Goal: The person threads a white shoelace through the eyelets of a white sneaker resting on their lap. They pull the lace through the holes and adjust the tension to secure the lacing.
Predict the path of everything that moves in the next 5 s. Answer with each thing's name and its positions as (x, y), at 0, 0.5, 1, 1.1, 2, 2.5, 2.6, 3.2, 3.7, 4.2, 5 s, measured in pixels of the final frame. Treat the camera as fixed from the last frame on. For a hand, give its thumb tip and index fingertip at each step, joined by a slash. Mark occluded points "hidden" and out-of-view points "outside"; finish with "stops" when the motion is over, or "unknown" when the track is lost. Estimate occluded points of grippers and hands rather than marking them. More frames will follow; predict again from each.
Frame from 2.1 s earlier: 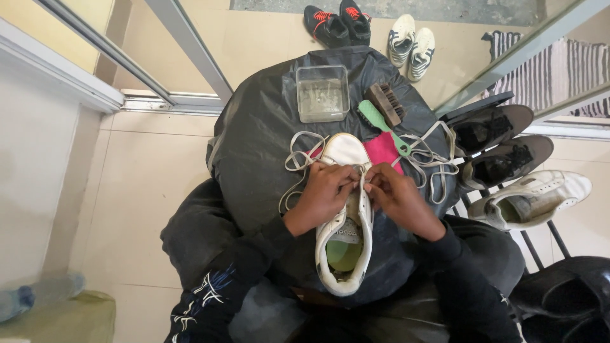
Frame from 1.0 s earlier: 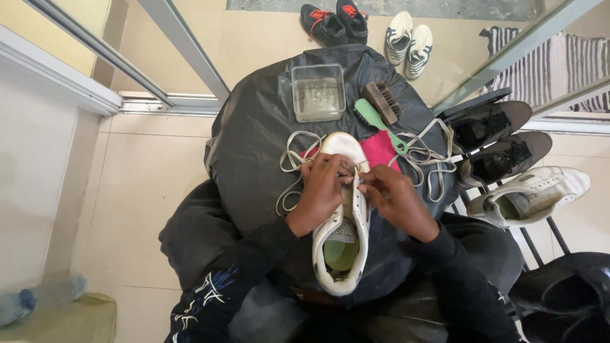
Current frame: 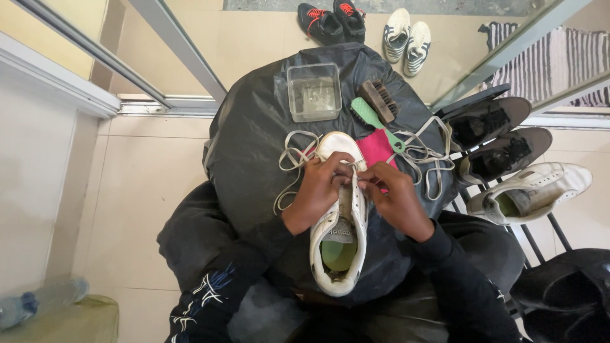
white shoelace: (301, 160) (356, 175) (369, 173) (371, 175) (371, 171) (370, 175) (377, 172) (371, 176) (368, 174) (373, 175) (365, 175)
left hand: (346, 177)/(355, 162) (331, 194)/(350, 169) (331, 190)/(344, 165) stops
right hand: (361, 182)/(359, 177) (376, 172)/(377, 172) (411, 162)/(407, 157) (402, 163)/(388, 153) (400, 164)/(389, 155) (390, 173)/(380, 174) (405, 164)/(397, 164) (388, 175)/(378, 175) (362, 182)/(356, 178) (385, 173)/(379, 170) (365, 181)/(362, 176)

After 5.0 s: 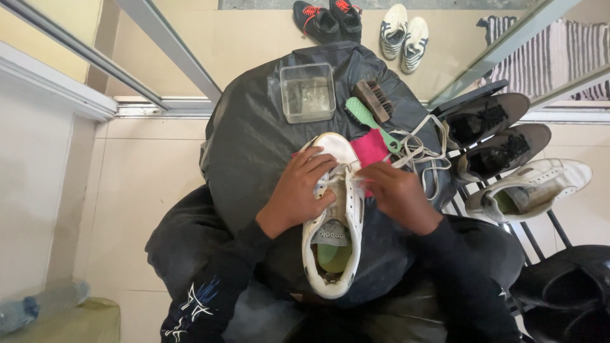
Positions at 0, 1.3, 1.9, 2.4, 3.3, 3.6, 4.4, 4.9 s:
white shoelace: (360, 175) (386, 191) (393, 190) (393, 188) (344, 175) (320, 178) (318, 180) (314, 181)
left hand: (328, 190)/(337, 165) (329, 189)/(335, 162) (326, 191)/(334, 166) (326, 190)/(331, 163) (307, 192)/(310, 180) (305, 189)/(309, 180) (311, 186)/(315, 181) (308, 183)/(310, 184)
right hand: (361, 181)/(357, 176) (436, 198)/(425, 204) (406, 161)/(401, 153) (393, 160)/(389, 155) (349, 171)/(344, 170) (323, 188)/(323, 185) (322, 188)/(322, 186) (322, 192)/(319, 191)

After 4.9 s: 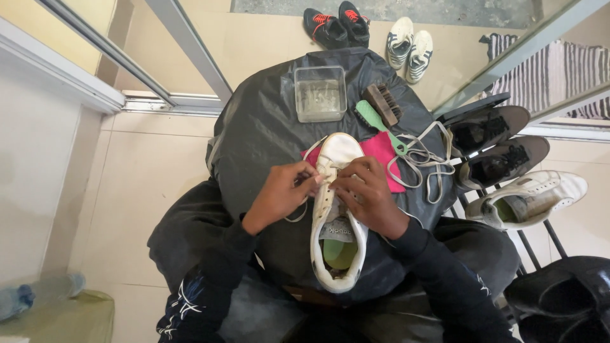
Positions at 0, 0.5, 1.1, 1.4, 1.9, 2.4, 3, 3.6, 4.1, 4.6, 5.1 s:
white shoelace: (326, 177) (328, 174) (314, 172) (327, 171) (314, 170) (322, 174) (324, 168) (314, 170) (323, 173) (318, 170) (321, 176)
left hand: (320, 180)/(321, 180) (321, 184)/(328, 171) (285, 155)/(287, 151) (318, 183)/(328, 173) (292, 157)/(294, 149) (322, 182)/(324, 178) (322, 183)/(332, 175) (285, 153)/(288, 144) (325, 185)/(325, 178) (307, 167)/(309, 163) (311, 180)/(320, 163)
right hand: (333, 188)/(331, 187) (343, 191)/(339, 183) (357, 192)/(367, 202) stops

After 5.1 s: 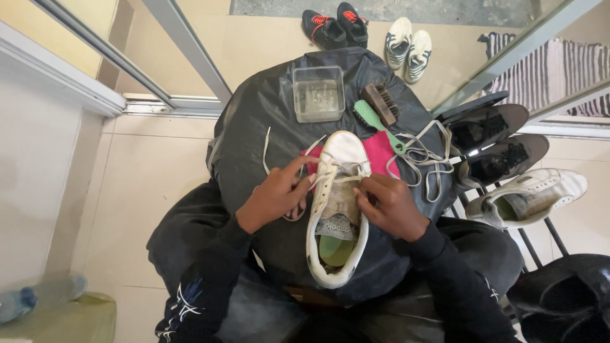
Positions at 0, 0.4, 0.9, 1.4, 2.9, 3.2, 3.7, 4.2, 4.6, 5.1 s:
white shoelace: (319, 175) (320, 177) (318, 172) (323, 171) (313, 162) (337, 175) (290, 169) (326, 168) (288, 176) (286, 178)
left hand: (310, 179)/(318, 163) (313, 185)/(316, 177) (318, 173)/(317, 159) (326, 178)/(323, 158) (356, 201)/(360, 189) (327, 176)/(331, 179) (350, 201)/(351, 179) (312, 165)/(316, 163) (351, 201)/(353, 193) (345, 196)/(346, 191)
right hand: (354, 189)/(364, 197) (362, 204)/(368, 205) (358, 204)/(362, 207) (368, 196)/(368, 201) (360, 202)/(356, 198) (367, 193)/(359, 185) (363, 194)/(354, 193) (379, 183)/(368, 180) (359, 193)/(359, 187) (360, 203)/(359, 186)

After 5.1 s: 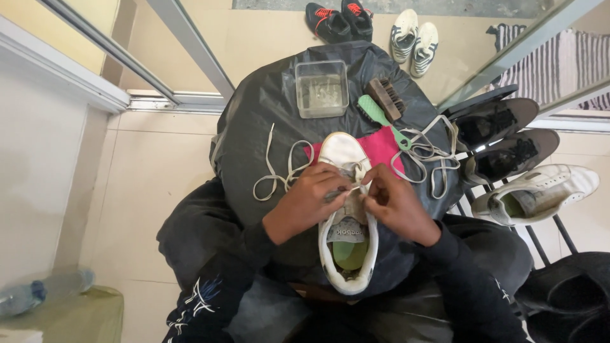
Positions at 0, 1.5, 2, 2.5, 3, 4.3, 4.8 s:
white shoelace: (291, 174) (296, 174) (357, 180) (360, 179) (371, 182) (363, 183) (359, 184)
left hand: (350, 193)/(351, 188) (358, 189)/(362, 187) (346, 188)/(354, 177) (350, 191)/(363, 173) (344, 192)/(362, 176) (346, 194)/(342, 149) (346, 193)/(342, 148)
right hand: (365, 200)/(364, 183) (375, 187)/(367, 182) (417, 172)/(417, 169) (374, 186)/(369, 181) (422, 170)/(418, 168) (397, 179)/(388, 179) (379, 187)/(373, 186)

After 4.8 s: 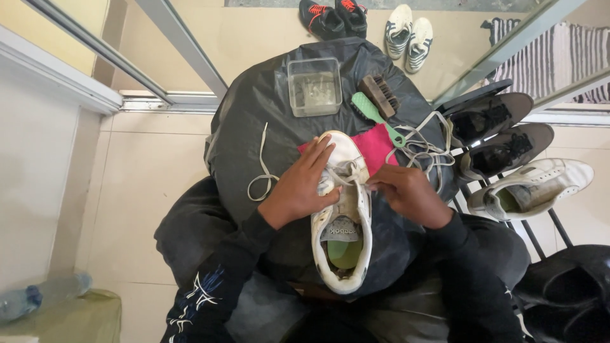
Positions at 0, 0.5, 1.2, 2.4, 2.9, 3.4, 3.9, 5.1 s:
right hand: (373, 185)/(366, 184) (392, 171)/(385, 168) (403, 174)/(396, 176) (378, 178)/(373, 183) (371, 186)/(362, 182) (361, 187)/(357, 183) (361, 187)/(360, 181) (371, 179)/(367, 182)

